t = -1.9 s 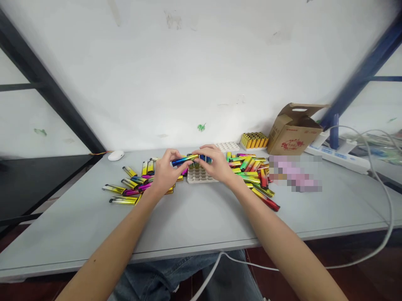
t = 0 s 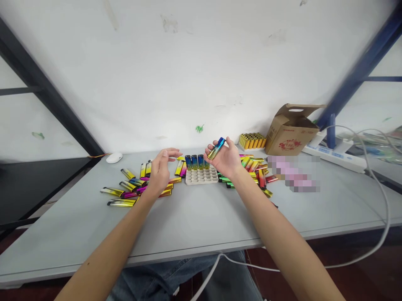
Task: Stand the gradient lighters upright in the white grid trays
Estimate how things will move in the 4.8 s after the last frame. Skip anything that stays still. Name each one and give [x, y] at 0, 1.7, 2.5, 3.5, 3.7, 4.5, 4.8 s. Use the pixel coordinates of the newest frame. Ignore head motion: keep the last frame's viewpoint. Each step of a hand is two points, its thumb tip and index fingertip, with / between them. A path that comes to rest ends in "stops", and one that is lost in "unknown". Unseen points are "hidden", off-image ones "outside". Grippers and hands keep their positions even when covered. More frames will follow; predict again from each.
blue-gold gradient lighter: [217, 149] hidden [213, 156] stops
left hand: [165, 151]/[181, 156] [178, 159]/[185, 165] [188, 167]/[189, 156] [188, 167]/[189, 156] [188, 167]/[189, 156] [188, 167]/[187, 155] [183, 169]/[179, 162]

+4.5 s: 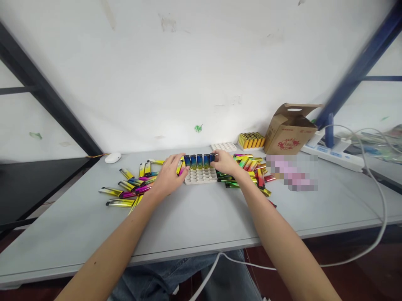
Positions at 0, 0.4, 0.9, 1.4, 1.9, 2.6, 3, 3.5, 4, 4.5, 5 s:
blue-gold gradient lighter: [212, 159] [212, 158] [210, 158] [204, 160] stops
silver-gold gradient lighter: [179, 167] [179, 167] [178, 167] [175, 165] [186, 151] [211, 152] [207, 156] [209, 154] [202, 158] [196, 155] [169, 156]
left hand: [187, 167]/[186, 154] [182, 168]/[178, 162] [178, 171]/[177, 165] [173, 168]/[173, 169] [185, 162]/[184, 155] [184, 161]/[188, 168] [178, 158]/[185, 165] [164, 153]/[174, 161] [163, 154]/[173, 164] [189, 166]/[189, 157] [179, 154]/[182, 157]
right hand: [213, 164]/[209, 159] [208, 160]/[203, 155] [206, 159]/[203, 157] [216, 145]/[209, 148] [200, 153]/[197, 150] [210, 138]/[206, 147] [211, 140]/[206, 152] [208, 147]/[207, 155] [202, 151]/[201, 161] [196, 149]/[193, 151] [204, 146]/[198, 147]

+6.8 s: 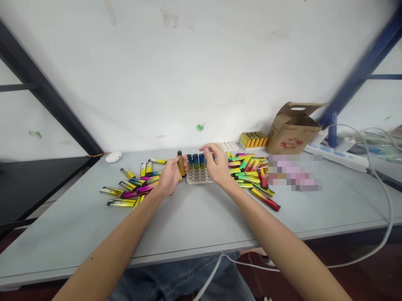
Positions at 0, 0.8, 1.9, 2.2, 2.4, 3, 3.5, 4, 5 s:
silver-gold gradient lighter: [182, 164] [189, 165] [193, 162] stops
silver-gold gradient lighter: [149, 167] [149, 167] hidden hidden hidden [172, 164] [175, 162] [177, 162] [187, 170]
left hand: [180, 157]/[186, 160] [193, 167]/[191, 164] [161, 167]/[154, 163] [161, 168]/[158, 160] [161, 168]/[157, 159] [179, 152]/[180, 152] [175, 152]/[178, 152] [172, 148]/[181, 160] [190, 156]/[195, 171]
right hand: [207, 149]/[200, 152] [206, 151]/[199, 153] [205, 153]/[200, 154] [204, 153]/[199, 155] [204, 154]/[198, 156] [209, 151]/[204, 151] [208, 154]/[204, 150] [201, 158]/[201, 155] [200, 158]/[200, 155]

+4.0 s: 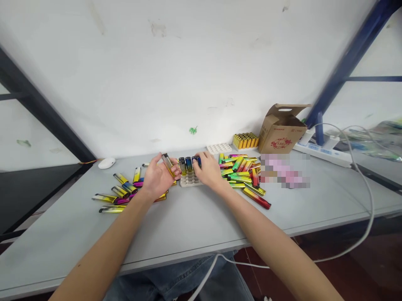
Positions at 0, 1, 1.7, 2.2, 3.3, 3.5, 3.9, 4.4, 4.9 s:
silver-gold gradient lighter: [169, 166] [180, 173] [179, 174] [178, 173] [186, 168] [194, 153] [188, 166] stops
silver-gold gradient lighter: [146, 165] [146, 165] [146, 165] [146, 165] [146, 165] [146, 165] [146, 165] [146, 165] [158, 171]
left hand: [165, 152]/[174, 163] [182, 159]/[188, 174] [180, 162]/[181, 173] [180, 165]/[181, 173] [192, 166]/[193, 166] [178, 157]/[183, 162] [160, 164]/[156, 159] [165, 168]/[159, 160] [167, 170]/[166, 168]
right hand: [195, 161]/[194, 158] [193, 161]/[193, 157] [194, 161]/[193, 158] [195, 161]/[193, 158] [186, 162]/[185, 162] [197, 148]/[197, 146] [190, 164]/[188, 162] [188, 166]/[186, 163] [189, 163]/[187, 160]

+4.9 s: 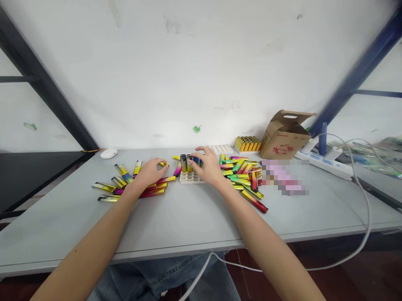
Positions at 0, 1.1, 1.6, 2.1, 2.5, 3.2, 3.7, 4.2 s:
silver-gold gradient lighter: [161, 164] [166, 160] [161, 155] [169, 160] [171, 163] [172, 163] [177, 156] [199, 149]
left hand: [167, 166]/[167, 164] [169, 166]/[171, 160] [157, 145]/[167, 153] [165, 152]/[169, 161] [171, 155]/[173, 163] [171, 154]/[173, 164] [177, 152]/[180, 157] [181, 156]/[181, 155]
right hand: [190, 161]/[189, 157] [195, 158]/[193, 151] [197, 155]/[196, 149] [195, 157]/[194, 151] [194, 157]/[194, 152] [194, 157]/[193, 153] [192, 156]/[188, 154] [197, 147]/[194, 148]

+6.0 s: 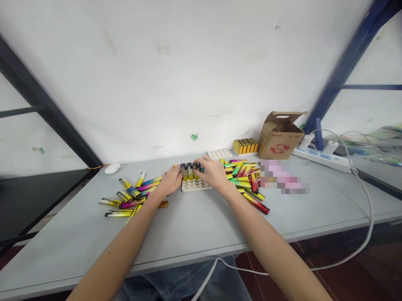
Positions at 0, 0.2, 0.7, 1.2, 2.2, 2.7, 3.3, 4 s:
silver-gold gradient lighter: hidden hidden hidden [175, 176] [166, 165] [167, 165] [172, 171] [171, 171]
left hand: [180, 174]/[184, 170] [180, 173]/[184, 171] [175, 175]/[176, 168] [173, 180]/[177, 179] [176, 162]/[171, 167] [177, 159]/[174, 170] [173, 162]/[174, 172] [173, 160]/[174, 172]

